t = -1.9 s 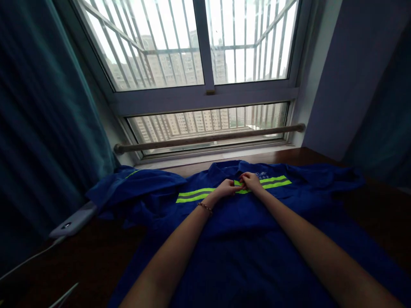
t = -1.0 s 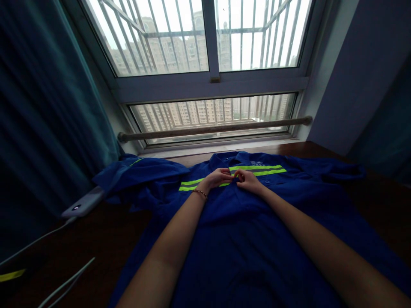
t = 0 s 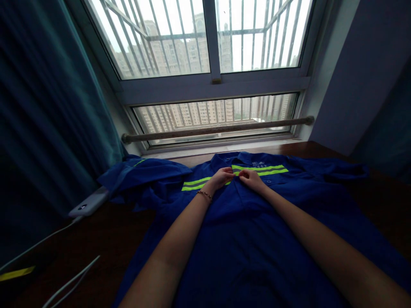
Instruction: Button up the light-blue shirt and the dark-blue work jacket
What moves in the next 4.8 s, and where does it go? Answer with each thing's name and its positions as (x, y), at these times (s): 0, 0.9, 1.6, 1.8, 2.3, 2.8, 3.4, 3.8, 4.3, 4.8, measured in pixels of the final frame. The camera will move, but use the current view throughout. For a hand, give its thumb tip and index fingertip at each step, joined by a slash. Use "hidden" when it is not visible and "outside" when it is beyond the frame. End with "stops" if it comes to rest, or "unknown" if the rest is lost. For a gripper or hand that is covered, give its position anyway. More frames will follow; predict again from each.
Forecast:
left hand: (237, 177)/(236, 173) (235, 176)/(232, 170) (235, 177)/(232, 171) (236, 177)/(232, 172) (235, 177)/(232, 173) (235, 177)/(232, 172) (235, 176)/(233, 172) (237, 177)/(233, 172) (235, 173)/(235, 168) (237, 189)/(233, 185)
right hand: (240, 178)/(239, 178) (240, 177)/(238, 176) (240, 176)/(240, 176) (241, 177)/(239, 177) (239, 179)/(237, 176) (238, 179)/(236, 175) (238, 178)/(236, 177) (238, 177)/(237, 178) (239, 175)/(240, 168) (258, 155)/(257, 154)

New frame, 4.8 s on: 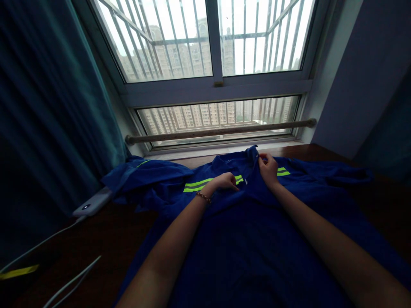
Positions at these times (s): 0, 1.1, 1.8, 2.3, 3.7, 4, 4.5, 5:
left hand: (238, 191)/(234, 187) (242, 181)/(238, 181) (243, 181)/(236, 180) (241, 178)/(240, 179) (253, 193)/(248, 195) (248, 181)/(242, 186) (248, 181)/(242, 187) (251, 186)/(247, 189)
right hand: (259, 157)/(258, 157) (242, 182)/(239, 182) (241, 182)/(244, 184) (242, 186)/(242, 179) (251, 171)/(250, 171) (252, 188)/(251, 188) (251, 193)/(248, 189) (252, 193)/(249, 191)

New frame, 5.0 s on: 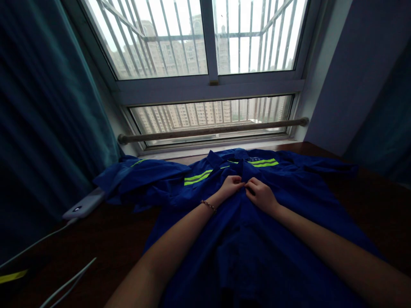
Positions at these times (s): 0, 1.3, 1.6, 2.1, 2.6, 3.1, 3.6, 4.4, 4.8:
left hand: (247, 184)/(243, 186) (246, 184)/(245, 184) (246, 185)/(247, 184) (246, 183)/(247, 183) (247, 184)/(247, 186) (250, 186)/(254, 186) (255, 205)/(244, 205) (252, 192)/(249, 197) (239, 177)/(235, 184)
right hand: (248, 190)/(245, 188) (247, 188)/(247, 190) (247, 187)/(250, 190) (246, 187)/(249, 190) (247, 187)/(249, 191) (251, 186)/(254, 188) (263, 169)/(265, 176) (257, 195)/(254, 194) (244, 185)/(240, 183)

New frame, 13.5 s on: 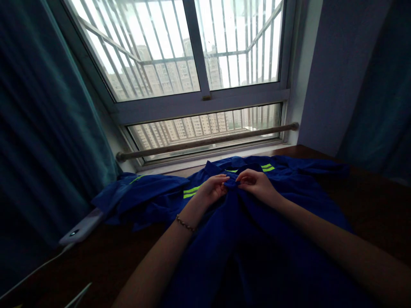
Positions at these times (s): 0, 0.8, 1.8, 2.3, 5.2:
dark-blue work jacket with neon stripes: (247, 221) (246, 221) (247, 221) (249, 220) (257, 214)
left hand: (229, 181)/(228, 178) (234, 183)/(230, 179) (239, 182)/(236, 181) (242, 186)/(238, 184) (256, 230)/(278, 216)

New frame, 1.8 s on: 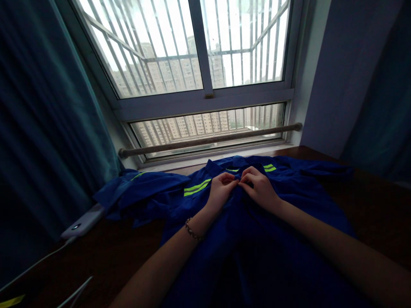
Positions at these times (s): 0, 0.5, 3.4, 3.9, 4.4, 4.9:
dark-blue work jacket with neon stripes: (248, 221) (249, 220) (258, 214) (285, 202) (192, 195) (142, 191)
left hand: (241, 182)/(237, 180) (244, 185)/(240, 184) (257, 231)/(280, 217) (258, 210)/(255, 184) unknown

